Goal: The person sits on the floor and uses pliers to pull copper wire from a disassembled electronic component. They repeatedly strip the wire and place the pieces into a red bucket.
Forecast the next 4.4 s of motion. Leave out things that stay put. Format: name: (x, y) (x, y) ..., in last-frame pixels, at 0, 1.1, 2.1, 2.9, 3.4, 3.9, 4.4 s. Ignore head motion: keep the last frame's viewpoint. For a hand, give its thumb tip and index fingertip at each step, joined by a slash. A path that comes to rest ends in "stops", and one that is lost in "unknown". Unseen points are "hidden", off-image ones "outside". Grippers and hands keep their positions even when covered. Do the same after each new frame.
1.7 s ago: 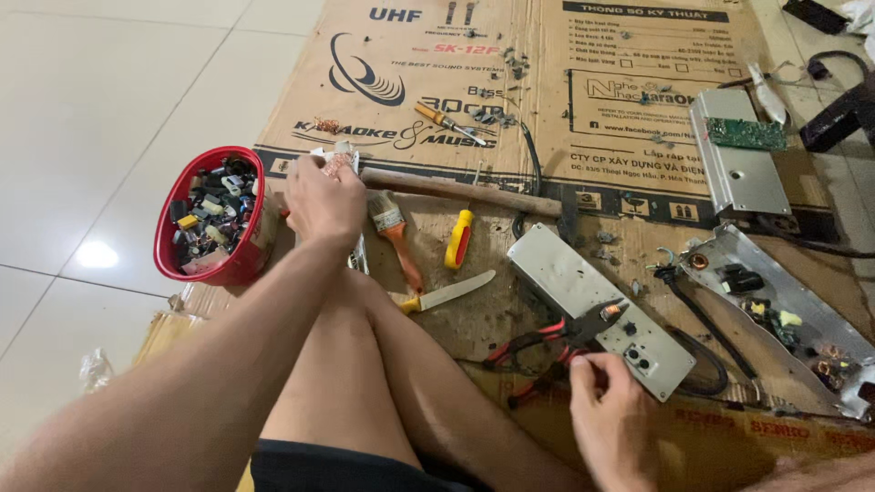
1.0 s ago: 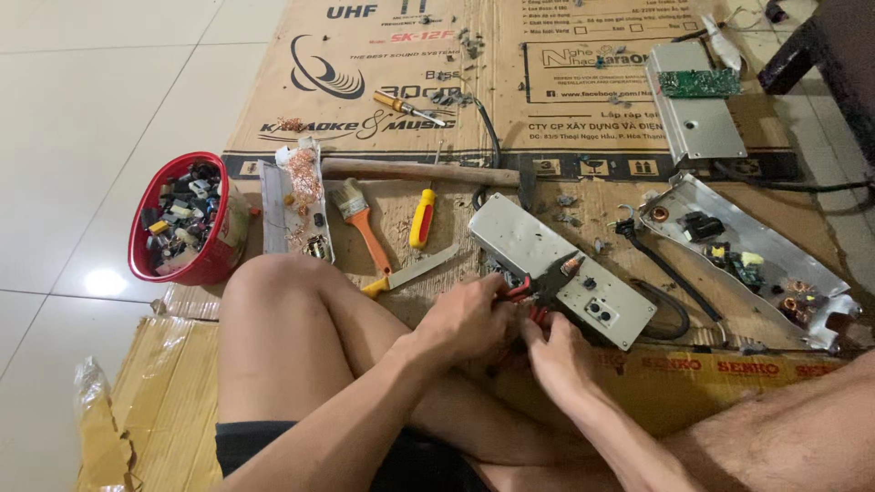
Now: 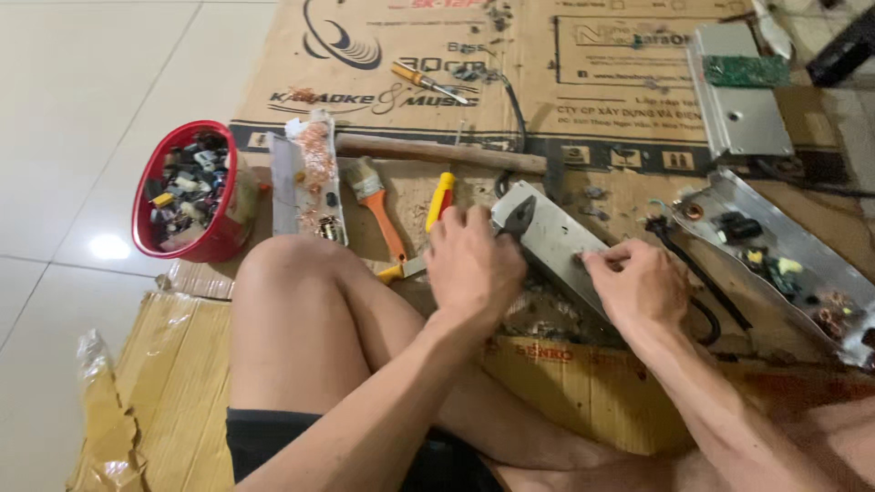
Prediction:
red and black pliers: (510, 230) (511, 276) stops
small copper coil component: (580, 257) (605, 307) (585, 320) (564, 307) (580, 317) (600, 328) (633, 337)
left hand: (505, 243)/(488, 228) (580, 275)/(579, 261) (564, 296)/(562, 290) (551, 293)/(547, 276) (548, 357)/(537, 349) (584, 301)/(566, 287) (600, 312)/(598, 303)
right hand: (590, 261)/(603, 262) (591, 294)/(586, 276) (633, 270)/(629, 278) (610, 309)/(607, 314) (445, 241)/(461, 235) (626, 290)/(616, 285) (608, 307)/(600, 298)

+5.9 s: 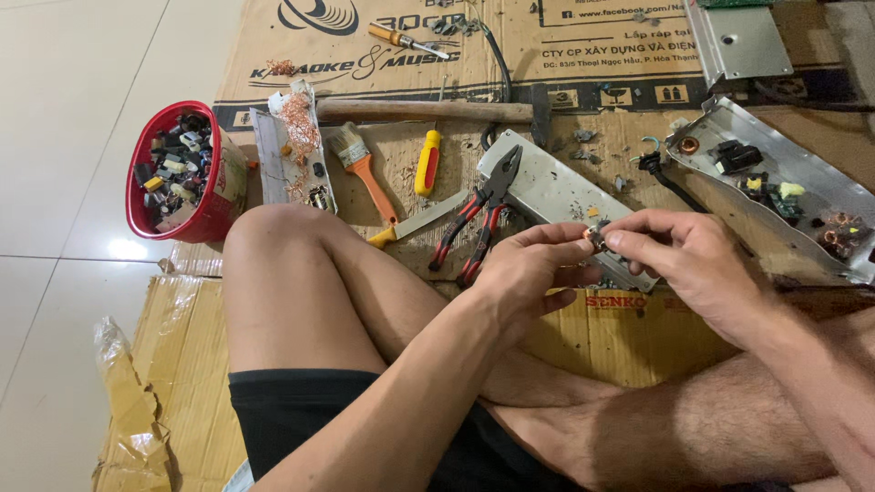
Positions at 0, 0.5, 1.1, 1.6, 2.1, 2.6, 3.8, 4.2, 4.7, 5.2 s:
small copper coil component: (596, 238) (591, 249) (585, 258) (592, 260) (586, 245) (586, 242) (593, 244) (596, 254) (586, 252) (587, 251)
left hand: (590, 243)/(586, 232) (593, 260)/(586, 249) (590, 264)/(588, 253) (595, 267)/(594, 257) (586, 259)/(584, 238) (587, 252)/(590, 231) (594, 251)/(590, 244) (593, 253)/(588, 254) (578, 244)/(577, 259) (580, 248)/(577, 255)
right hand: (609, 237)/(600, 240) (597, 255)/(593, 261) (593, 262)/(593, 262) (602, 268)/(608, 275) (606, 259)/(611, 257) (599, 247)/(597, 246) (600, 247)/(595, 250) (601, 246)/(596, 256) (596, 266)/(584, 255) (594, 259)/(584, 254)

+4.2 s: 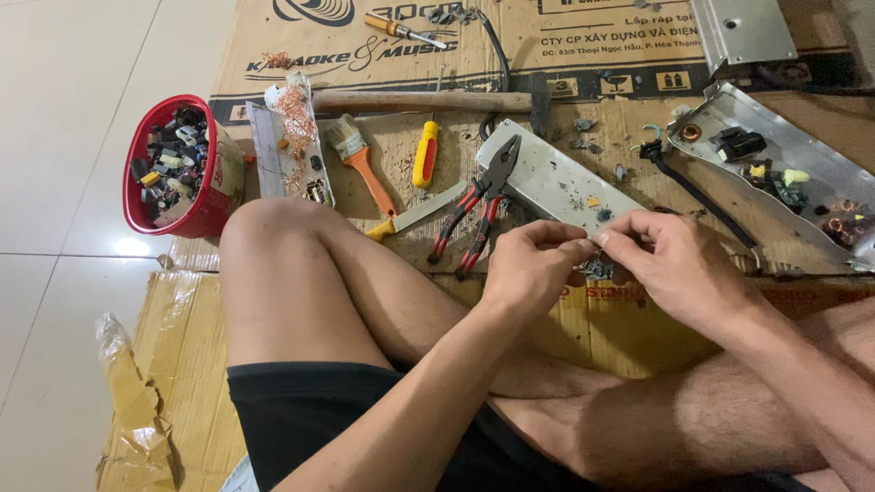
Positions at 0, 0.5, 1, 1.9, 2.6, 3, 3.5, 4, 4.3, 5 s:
small copper coil component: (596, 243) (586, 241) (586, 240) (605, 242) (605, 246) (600, 251) (604, 233) (633, 246) (603, 227) (624, 243)
left hand: (592, 243)/(588, 243) (577, 233)/(577, 248) (579, 237)/(576, 245) (593, 241)/(579, 245) (585, 282)/(576, 271) (585, 244)/(575, 244) (579, 249)/(573, 250) (630, 253)/(621, 253) (605, 218)/(596, 218) (617, 239)/(610, 242)
right hand: (601, 236)/(595, 245) (595, 255)/(584, 245) (594, 248)/(584, 243) (608, 234)/(611, 255) (604, 249)/(622, 261) (598, 270)/(624, 271) (609, 250)/(603, 230) (616, 224)/(606, 238) (604, 236)/(577, 246) (699, 150)/(634, 197)

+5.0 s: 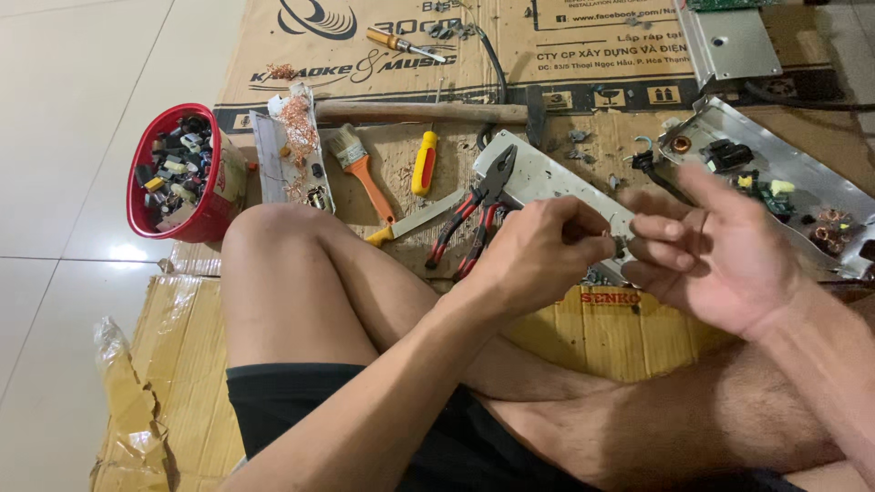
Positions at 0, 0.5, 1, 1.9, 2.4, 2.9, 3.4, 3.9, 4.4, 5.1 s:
small copper coil component: (617, 247) (595, 220) (590, 249) (571, 268) (581, 236) (586, 227) (590, 242) (589, 238) (592, 239) (598, 243)
thin copper wire strand: hidden hidden hidden (559, 233) (606, 298) (569, 298) (531, 297) (526, 295) hidden hidden
left hand: (610, 244)/(603, 247) (592, 219)/(591, 219) (584, 249)/(577, 246) (571, 249)/(560, 257) (587, 246)/(584, 254) (578, 242)/(583, 248) (574, 246)/(578, 251) (575, 244)/(562, 257) (579, 245)/(566, 264) (570, 258)/(581, 278)
right hand: (688, 159)/(626, 204) (599, 247)/(587, 273) (609, 245)/(609, 263) (571, 287)/(584, 314) (589, 240)/(592, 232) (596, 235)/(576, 246) (601, 243)/(573, 233) (599, 238)/(581, 232) (599, 238)/(579, 229) (602, 239)/(590, 236)

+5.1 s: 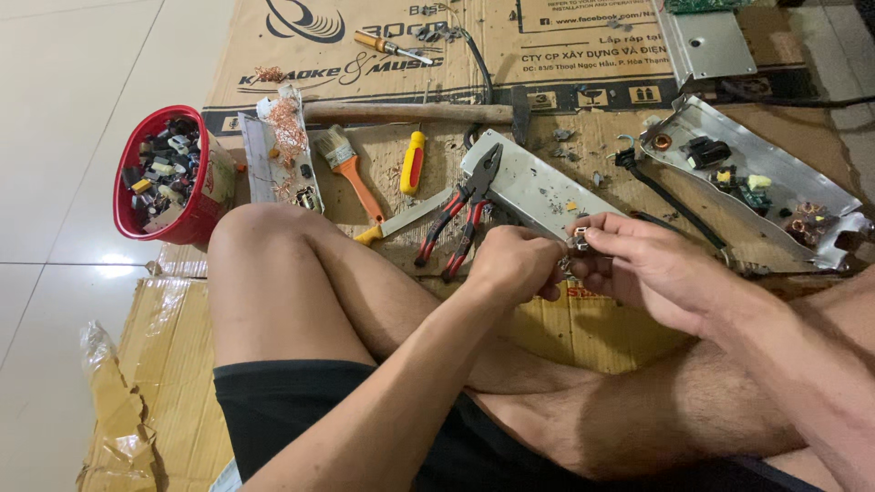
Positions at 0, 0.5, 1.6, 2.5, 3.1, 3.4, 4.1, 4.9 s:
small copper coil component: (581, 238) (584, 231) (592, 222) (578, 237) (582, 225) (592, 224) (595, 215) (607, 205)
left hand: (553, 253)/(564, 272) (560, 246)/(558, 256) (521, 262)/(532, 266) (545, 219)/(536, 220) (523, 196)/(524, 201) (586, 231)/(588, 246) (580, 225)/(569, 238) (566, 205)/(562, 230)
right hand: (585, 234)/(574, 232) (591, 232)/(580, 227) (607, 218)/(598, 218) (581, 233)/(580, 237) (588, 223)/(574, 224) (605, 219)/(606, 227) (611, 207)/(604, 204) (617, 203)/(619, 194)

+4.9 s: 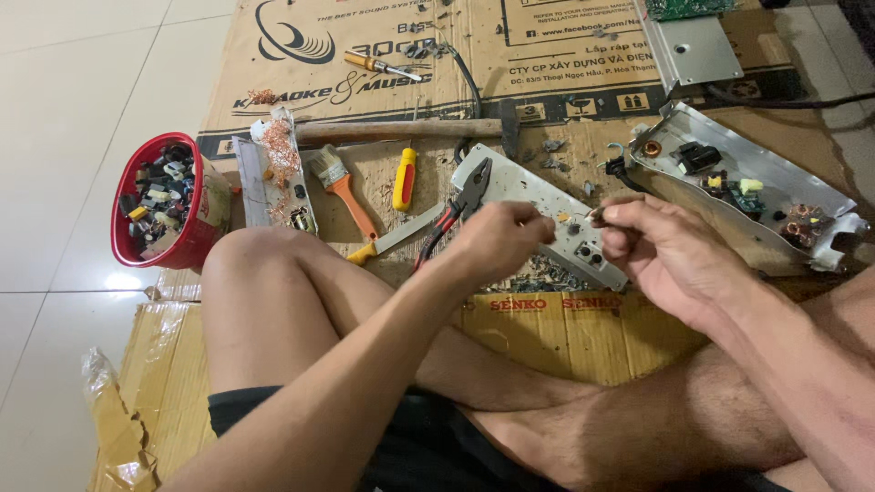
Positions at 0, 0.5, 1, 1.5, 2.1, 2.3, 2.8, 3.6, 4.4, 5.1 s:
small copper coil component: (596, 217) (576, 233) (588, 223) (600, 218) (573, 233) (591, 223) (580, 232) (563, 236) (557, 249) (531, 251)
thin copper wire strand: hidden hidden hidden (484, 340) (505, 332) (498, 338) (393, 322) (450, 337) (462, 347) (653, 286)
left hand: (554, 219)/(552, 244) (541, 166)/(559, 184) (567, 185)/(582, 202) (545, 322)/(534, 337) (561, 215)/(561, 246) (530, 209)/(527, 239) (565, 180)/(577, 204) (531, 241)/(547, 243) (543, 241)/(551, 239) (528, 238)/(523, 250)
right hand: (606, 215)/(607, 206) (589, 233)/(590, 228) (595, 224)/(595, 222) (611, 215)/(612, 207) (582, 243)/(580, 230) (601, 229)/(599, 215) (595, 240)/(595, 225) (583, 240)/(579, 227) (566, 255)/(543, 277) (584, 271)/(552, 281)

